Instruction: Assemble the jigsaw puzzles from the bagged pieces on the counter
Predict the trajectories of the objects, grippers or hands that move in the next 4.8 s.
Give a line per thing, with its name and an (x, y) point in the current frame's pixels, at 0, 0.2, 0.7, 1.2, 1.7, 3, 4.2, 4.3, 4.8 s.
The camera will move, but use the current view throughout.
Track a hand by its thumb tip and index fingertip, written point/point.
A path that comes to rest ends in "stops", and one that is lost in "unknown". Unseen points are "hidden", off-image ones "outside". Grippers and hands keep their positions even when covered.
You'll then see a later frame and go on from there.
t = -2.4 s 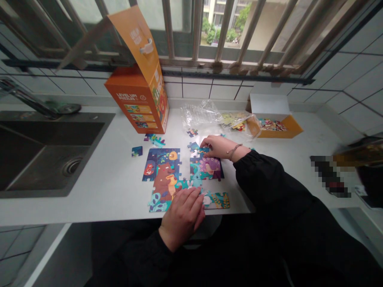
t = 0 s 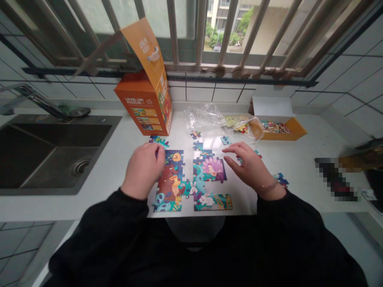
navy and green edge puzzle piece: (155, 140) (155, 140) (151, 140) (171, 154) (207, 177) (226, 187) stops
left hand: (164, 150)/(163, 155) (160, 139)/(151, 141) (150, 144)/(143, 148) unknown
right hand: (227, 158)/(223, 153) (243, 175)/(239, 171) (260, 175)/(257, 174) (258, 174)/(254, 174) (246, 185)/(241, 180) (228, 187)/(226, 182) (220, 174)/(217, 160) (220, 173)/(216, 159) (222, 165)/(216, 156)

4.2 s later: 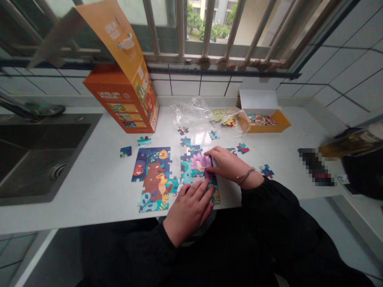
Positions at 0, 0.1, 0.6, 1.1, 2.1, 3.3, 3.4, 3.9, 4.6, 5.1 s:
right hand: (208, 169)/(204, 156) (208, 168)/(203, 155) (209, 160)/(203, 152) (216, 178)/(214, 177) (216, 180)/(215, 177) (216, 180)/(214, 178) (216, 180)/(213, 178) (215, 179)/(212, 175) (215, 179)/(213, 180) (220, 186)/(210, 176)

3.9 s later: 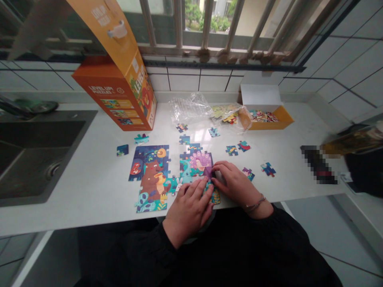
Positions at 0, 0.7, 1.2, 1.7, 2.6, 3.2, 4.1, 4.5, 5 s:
blue and teal puzzle piece: (184, 140) (184, 140) (184, 140) (184, 140) (182, 140) (172, 143) (225, 163) stops
blue puzzle piece with yellow marks: (232, 150) (232, 150) (232, 150) (232, 150) (232, 150) (232, 150) (232, 151) (198, 146) (187, 150)
left hand: (212, 204)/(214, 187) (212, 203)/(214, 187) (211, 204)/(215, 192) (210, 203)/(214, 195) (208, 208)/(212, 194) (207, 209)/(209, 200) (210, 208)/(213, 195) stops
right hand: (215, 178)/(212, 174) (215, 179)/(213, 179) (220, 185)/(210, 175) (212, 178)/(206, 168) (184, 145)/(184, 138) (179, 145)/(175, 140) (234, 155)/(230, 149) (202, 151)/(199, 145) (187, 153)/(184, 151)

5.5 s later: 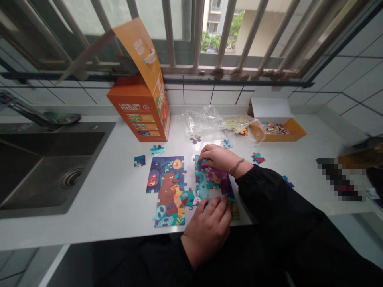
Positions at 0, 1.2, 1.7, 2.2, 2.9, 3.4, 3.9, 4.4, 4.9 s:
blue and teal puzzle piece: (244, 176) (244, 176) (244, 176) (244, 176) (244, 176) (240, 172) (241, 169) (245, 169) (238, 161)
left hand: (231, 225)/(231, 209) (231, 225)/(231, 209) (231, 224)/(232, 209) (227, 211)/(226, 193) (223, 205)/(218, 183) stops
right hand: (203, 164)/(199, 162) (204, 162)/(201, 166) (255, 173)/(248, 169) (273, 189)/(266, 182) (250, 182)/(250, 168) (238, 177)/(240, 165) (246, 176)/(241, 159) (246, 175)/(241, 162) (238, 158)/(238, 156)

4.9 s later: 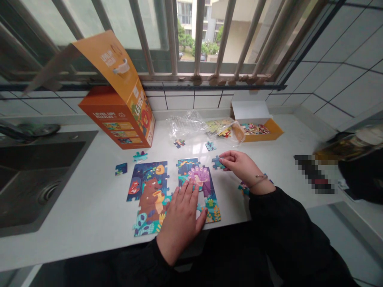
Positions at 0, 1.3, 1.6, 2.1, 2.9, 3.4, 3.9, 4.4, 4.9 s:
blue and teal puzzle piece: (218, 163) (224, 165) (230, 179) stops
dark blue corner puzzle piece: (121, 169) (121, 169) (121, 169) (122, 167) (191, 177) (204, 160) stops
left hand: (203, 208)/(199, 187) (203, 209)/(200, 186) (204, 210)/(200, 189) (124, 172)/(125, 166) (188, 179)/(188, 166) (196, 187)/(198, 175) stops
right hand: (218, 160)/(219, 159) (225, 165)/(222, 160) (233, 178)/(233, 175) (237, 180)/(238, 178) (201, 182)/(199, 176) (206, 160)/(205, 154) (204, 162)/(204, 159) (204, 163)/(203, 164) (208, 163)/(201, 163)

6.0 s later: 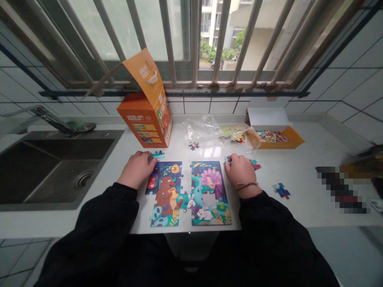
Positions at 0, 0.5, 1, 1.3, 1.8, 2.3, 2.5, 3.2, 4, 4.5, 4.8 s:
turquoise puzzle piece: (158, 155) (161, 154) (215, 197) (214, 200) (211, 201) (210, 200) (209, 198) (208, 198) hidden hidden hidden
light blue patterned puzzle piece: (229, 159) (237, 166) stops
left hand: (156, 159)/(152, 158) (161, 156)/(155, 154) (213, 198)/(207, 193) (207, 199)/(205, 197) (207, 216)/(208, 202) (205, 212)/(208, 201) (204, 212)/(208, 202) (206, 215)/(211, 202) (188, 193)/(183, 174) (190, 186)/(183, 173) (196, 160)/(197, 152)
right hand: (227, 163)/(230, 162) (241, 175)/(242, 174) (223, 203)/(222, 195) (221, 203)/(220, 199) (216, 199)/(216, 201) (216, 199)/(216, 201) (218, 198)/(217, 199) (211, 223)/(208, 200) (197, 199)/(201, 177) stops

